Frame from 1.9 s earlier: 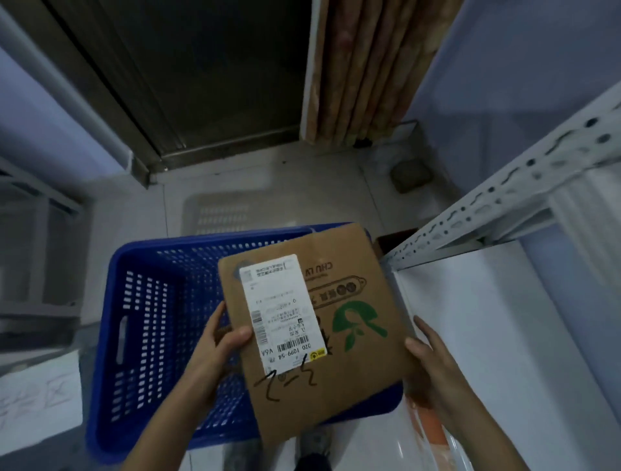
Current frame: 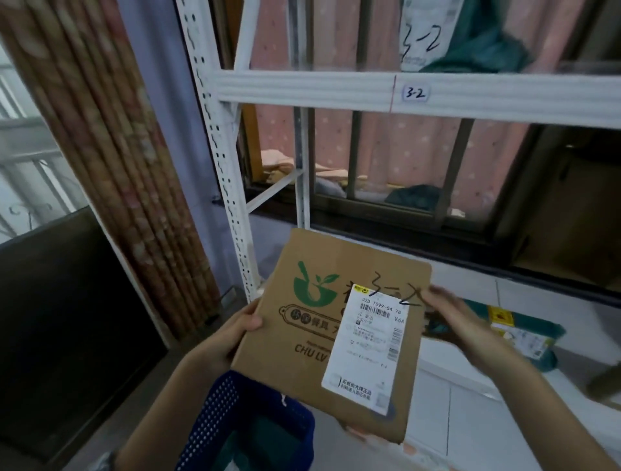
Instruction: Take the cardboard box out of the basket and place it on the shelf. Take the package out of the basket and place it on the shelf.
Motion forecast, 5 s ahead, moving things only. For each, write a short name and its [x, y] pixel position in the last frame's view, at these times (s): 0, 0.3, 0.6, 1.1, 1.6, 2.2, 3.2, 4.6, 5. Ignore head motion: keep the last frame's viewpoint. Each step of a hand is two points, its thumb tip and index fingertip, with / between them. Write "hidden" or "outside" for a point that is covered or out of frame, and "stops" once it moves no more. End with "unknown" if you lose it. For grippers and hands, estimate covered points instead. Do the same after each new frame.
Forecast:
brown cardboard box with green logo: [335, 330] [327, 286] [285, 206] outside outside outside outside hidden hidden
right hand: [418, 283]/[411, 281] [407, 266]/[403, 259] [372, 184]/[369, 172] outside outside outside [323, 90]/[336, 42] [223, 399]/[241, 389] [236, 456]/[249, 449]

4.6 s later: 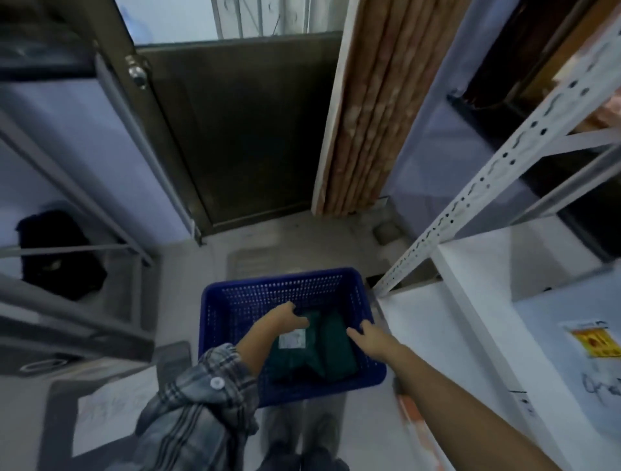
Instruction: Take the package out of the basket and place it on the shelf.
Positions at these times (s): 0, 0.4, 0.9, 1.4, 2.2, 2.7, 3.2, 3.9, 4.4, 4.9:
large green package marked 3-4: [295, 350] [295, 350] [295, 350] [295, 342] [286, 346] [280, 345] [285, 329] [314, 322] [373, 391] hidden
left hand: [308, 320]/[290, 303] [285, 355]/[274, 350] [281, 373]/[273, 377] [286, 370]/[287, 374] [279, 351]/[288, 358] [266, 347]/[263, 356] [266, 320]/[262, 327] [288, 295]/[285, 306] [337, 338]/[330, 332] unknown
right hand: [346, 326]/[361, 324] [319, 356]/[328, 357] [313, 365]/[317, 364] [302, 351]/[321, 351] [292, 358]/[298, 361] [309, 340]/[313, 349] [301, 312]/[309, 320] [342, 309]/[345, 309] [454, 426]/[455, 409] unknown

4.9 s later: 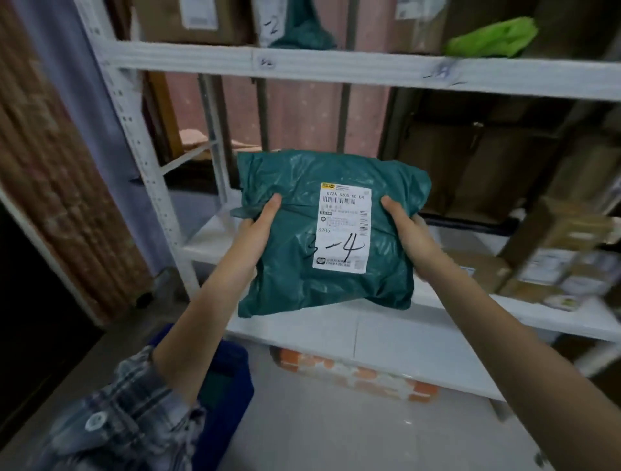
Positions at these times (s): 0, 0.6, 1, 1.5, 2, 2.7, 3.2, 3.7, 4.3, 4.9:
large green package marked 3-4: [328, 231] outside outside outside outside outside outside outside outside hidden
left hand: [282, 193]/[279, 205] [607, 107]/[544, 141] outside outside outside outside outside outside outside [387, 253]/[362, 236]
right hand: [381, 197]/[385, 203] outside outside outside outside outside outside outside outside [398, 257]/[383, 233]

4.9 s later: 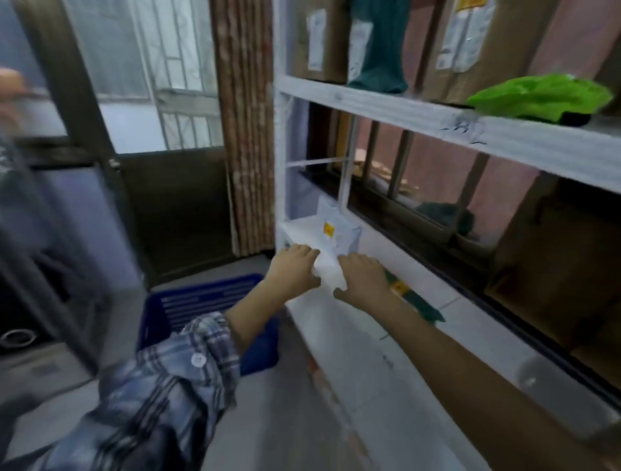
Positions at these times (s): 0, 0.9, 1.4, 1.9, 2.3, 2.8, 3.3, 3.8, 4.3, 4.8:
small green package marked 2-4: hidden [250, 330] [250, 330] [250, 330] [250, 330] [250, 330] [250, 330] [251, 335] [236, 321] [229, 322]
left hand: [322, 277]/[317, 252] [182, 310]/[173, 293] [195, 265]/[187, 257] [192, 268]/[186, 264] [203, 263]/[197, 264] [223, 307]/[219, 307] [241, 341]/[235, 345] [244, 346]/[244, 349] [244, 325]/[240, 330] [232, 328]/[234, 328]
right hand: [332, 288]/[340, 263] [219, 302]/[229, 279] [222, 263]/[232, 249] [224, 260]/[233, 252] [228, 271]/[240, 270] [245, 307]/[253, 308] [254, 338]/[263, 337] [250, 343]/[261, 348] [241, 341]/[247, 334] [244, 320]/[249, 332]

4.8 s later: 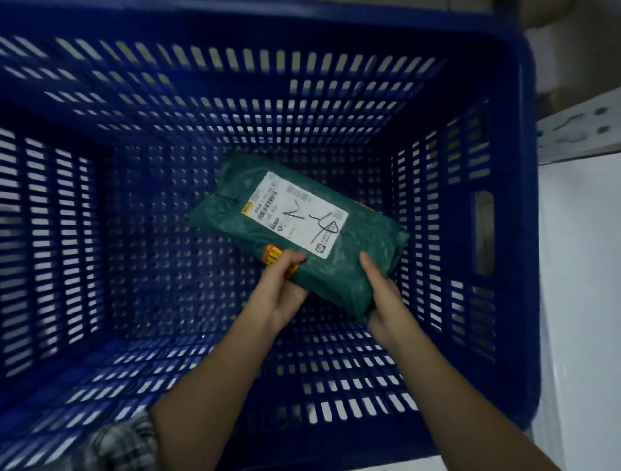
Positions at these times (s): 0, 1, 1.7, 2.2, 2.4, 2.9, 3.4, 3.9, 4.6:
small green package marked 2-4: [301, 231] [378, 207] hidden hidden hidden hidden hidden hidden hidden
left hand: [309, 256]/[312, 238] [287, 181]/[269, 177] unknown
right hand: [357, 253]/[354, 257] [454, 233]/[438, 215] unknown

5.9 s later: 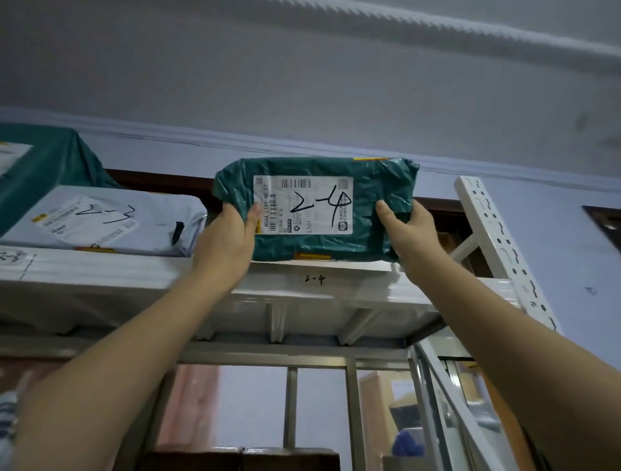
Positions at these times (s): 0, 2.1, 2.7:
small green package marked 2-4: [316, 209] [309, 242] [310, 241]
left hand: [259, 201]/[245, 213] [267, 246]/[259, 247] [277, 241]/[242, 211]
right hand: [379, 199]/[382, 199] [331, 248]/[377, 242] [340, 247]/[386, 224]

